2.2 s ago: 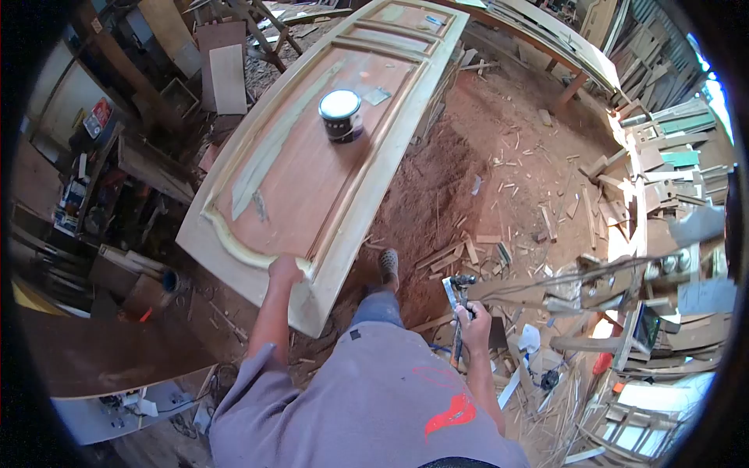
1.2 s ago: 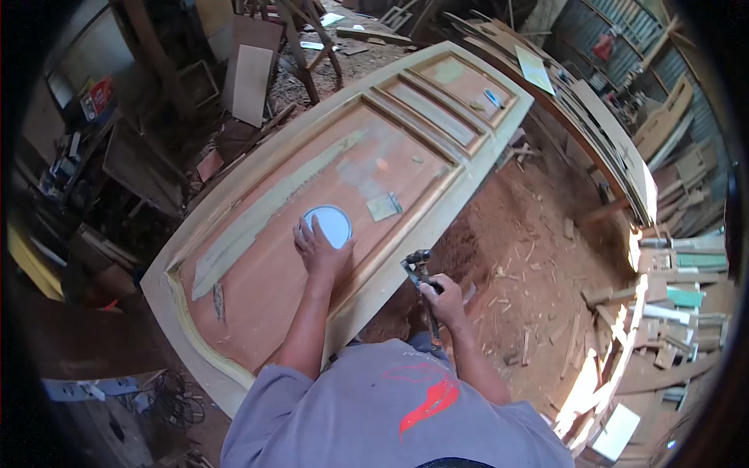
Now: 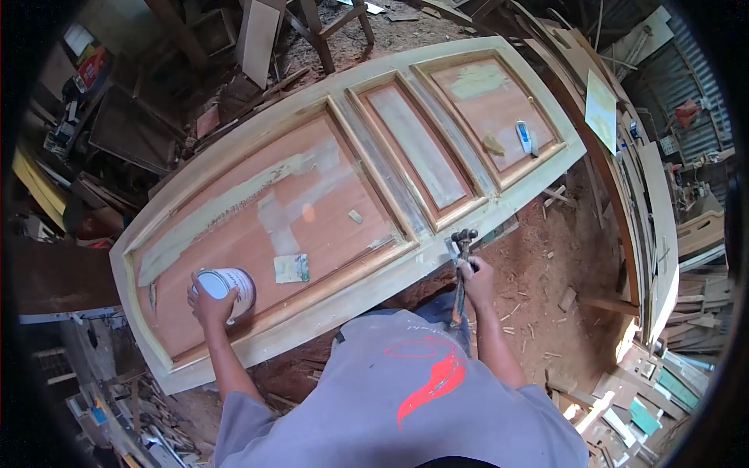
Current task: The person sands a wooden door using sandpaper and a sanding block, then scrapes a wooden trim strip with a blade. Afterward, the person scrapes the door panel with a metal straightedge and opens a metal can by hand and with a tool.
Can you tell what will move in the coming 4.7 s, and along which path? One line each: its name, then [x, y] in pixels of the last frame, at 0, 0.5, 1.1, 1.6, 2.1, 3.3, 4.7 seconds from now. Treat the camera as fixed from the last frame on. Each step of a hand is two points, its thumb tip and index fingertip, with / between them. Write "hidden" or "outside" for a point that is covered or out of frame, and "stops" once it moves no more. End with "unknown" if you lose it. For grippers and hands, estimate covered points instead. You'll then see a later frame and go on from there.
metal can with pale lid: [225, 294] [270, 284] [441, 154] [444, 150] [446, 152] stops
claw hammer: [461, 275] [477, 231] [496, 228] [489, 222] [472, 211] [478, 210] [478, 210]
flat metal scraper blade: [453, 253] [469, 213] [490, 206] [483, 209] hidden hidden hidden
square putty-stained card: [291, 268] [291, 268] [291, 268] [291, 268] [291, 268] [305, 260] [453, 214]
left hand: [234, 293]/[190, 274] [291, 290]/[231, 268] [467, 164]/[445, 115] [473, 167]/[450, 119] [466, 168]/[448, 123] [305, 260]/[286, 261] [403, 268]/[397, 261]
right hand: [459, 262]/[459, 267] [477, 221]/[478, 223] [497, 215]/[496, 213] [492, 215]/[492, 214] [472, 207]/[473, 208] [443, 230]/[442, 216] [455, 214]/[454, 210]

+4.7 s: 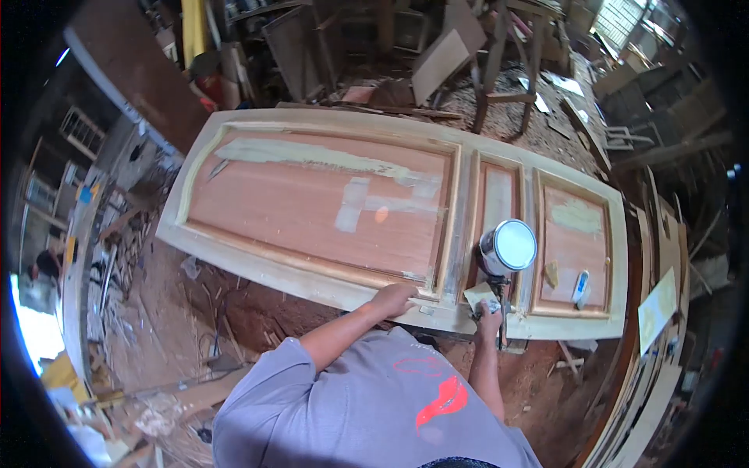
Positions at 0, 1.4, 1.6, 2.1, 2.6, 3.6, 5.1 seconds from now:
square putty-stained card: [482, 300] [367, 273] [360, 266] [355, 255] [393, 286] [331, 302] [314, 304]
narrow grey blade: [218, 168] [219, 166] [222, 171] [292, 221] [368, 288] [318, 324] [316, 331]
left hand: [414, 305]/[415, 297] [220, 180]/[212, 167] [220, 179]/[216, 172] [285, 224]/[286, 219] [369, 290]/[374, 284] [320, 312]/[326, 308] [311, 320]/[315, 311]
right hand: [483, 299]/[485, 297] [359, 276]/[367, 278] [351, 267]/[359, 271] [347, 257]/[353, 258] [391, 295]/[405, 290] [330, 311]/[340, 297] [318, 309]/[318, 300]

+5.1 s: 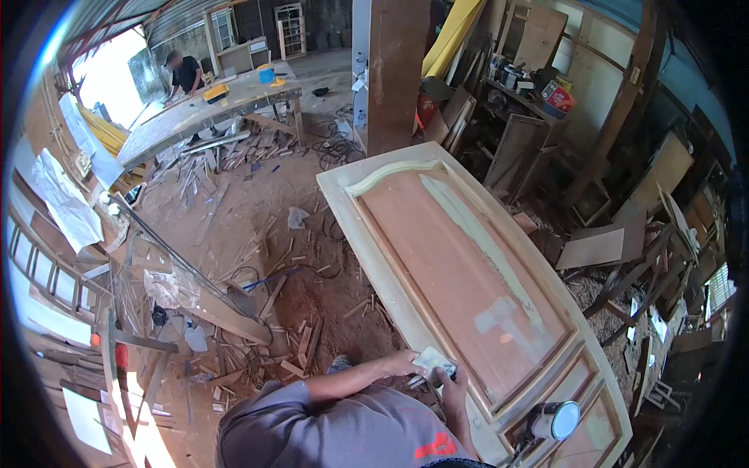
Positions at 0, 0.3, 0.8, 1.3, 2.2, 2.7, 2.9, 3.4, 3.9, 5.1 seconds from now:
square putty-stained card: [434, 363] [435, 365] [426, 359] [420, 369] outside outside outside outside outside outside
narrow grey blade: [417, 381] [417, 382] [405, 371] [396, 372] [430, 467] outside outside outside outside outside
yellowish sandpaper piece: [556, 459] [556, 459] [556, 459] [556, 459] [556, 459] [556, 459] [556, 459] [556, 459] [556, 459] [523, 451]
left hand: [425, 373]/[429, 368] [427, 373]/[430, 368] [417, 365]/[422, 363] [409, 368]/[415, 371] outside/[447, 467] outside outside outside outside outside
right hand: [440, 370]/[443, 364] [439, 371]/[443, 364] [429, 364]/[435, 360] [419, 372]/[429, 371] outside outside outside outside outside [519, 454]/[526, 445]

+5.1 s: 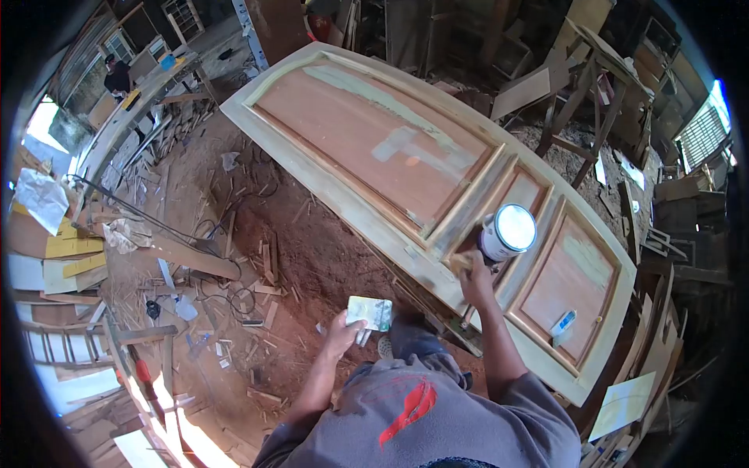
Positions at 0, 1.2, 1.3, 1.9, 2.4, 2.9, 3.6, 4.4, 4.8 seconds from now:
square putty-stained card: [369, 314] [332, 198] [328, 189] [283, 166] [304, 155] [303, 159] [306, 154] [307, 158] [307, 148]
narrow grey blade: [363, 337] [322, 210] [317, 201] [273, 175] [288, 162] hidden hidden hidden [295, 149]
yellowish sandpaper piece: [461, 262] [383, 172] [351, 139] [321, 140] [344, 133] [398, 119] [403, 136] [353, 156] [435, 200]
left hand: [364, 323]/[365, 315] [324, 191]/[327, 189] [319, 183]/[322, 181] [272, 160]/[275, 160] [291, 146]/[294, 148] [294, 146]/[299, 144] [298, 145]/[304, 133] [334, 141]/[340, 130] [339, 156]/[346, 145]
right hand: [461, 269]/[464, 255] [393, 177]/[391, 175] [356, 142]/[353, 139] [324, 132]/[321, 135] [348, 134]/[348, 135] [397, 122]/[399, 121] [391, 140]/[396, 144] [362, 159]/[361, 156] [441, 199]/[439, 198]

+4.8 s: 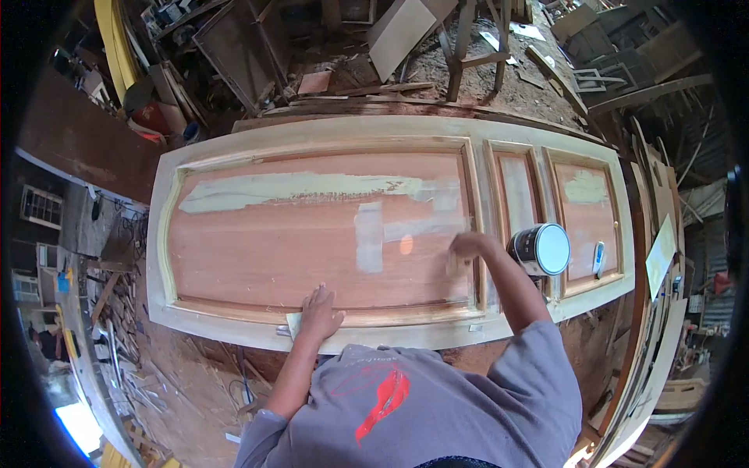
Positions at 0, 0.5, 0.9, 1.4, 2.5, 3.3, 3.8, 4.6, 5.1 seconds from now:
square putty-stained card: [295, 324] [314, 320] [308, 322] [302, 330] stops
yellowish sandpaper piece: [454, 262] [447, 297] [395, 311] [383, 276] [278, 244] [205, 284] [188, 284] [180, 226] [170, 226]
left hand: [342, 314]/[332, 291] [322, 318]/[316, 302] [309, 324]/[304, 309] [300, 341]/[293, 327] [202, 321]/[194, 311] [206, 314]/[175, 304] [201, 314]/[171, 303] stops
right hand: [457, 255]/[454, 254] [452, 283]/[444, 284] [395, 306]/[394, 305] [386, 278]/[382, 273] [274, 248]/[276, 245] [207, 281]/[210, 278] [189, 277]/[191, 277] [177, 227]/[179, 225] [168, 238]/[171, 237]

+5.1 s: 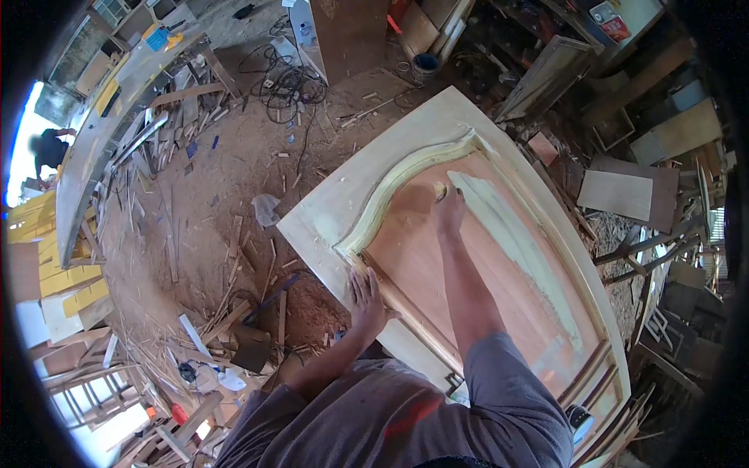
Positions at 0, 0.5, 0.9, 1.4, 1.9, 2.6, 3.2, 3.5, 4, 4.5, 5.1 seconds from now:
flat metal scraper blade: hidden hidden hidden hidden hidden hidden [550, 446] [550, 444] [549, 440] [529, 409] [504, 386]
square putty-stained card: [461, 394] [461, 394] [461, 394] [470, 389] [494, 397] [502, 410] stops
yellowish sandpaper piece: [440, 191] [421, 283] [433, 330] [457, 363] [463, 386] [476, 380] [497, 417] [499, 430] [491, 420] [445, 347] [440, 331]
left hand: [400, 313]/[367, 269] [396, 313]/[366, 271] [426, 342]/[435, 311] [452, 373]/[458, 358] [463, 392]/[464, 382] [478, 385]/[479, 375] [498, 422]/[496, 415] [501, 434]/[500, 425] [493, 424]/[491, 416] [449, 352]/[444, 341] [438, 334]/[440, 320]
right hand: [423, 196]/[425, 197] [421, 281]/[427, 272] [440, 332]/[447, 320] [479, 399]/[494, 393] [501, 404]/[504, 400] [521, 429]/[528, 426] [543, 452]/[547, 453] [550, 445]/[559, 443] [545, 441]/[550, 441] [525, 414]/[537, 405] [499, 391]/[505, 378]

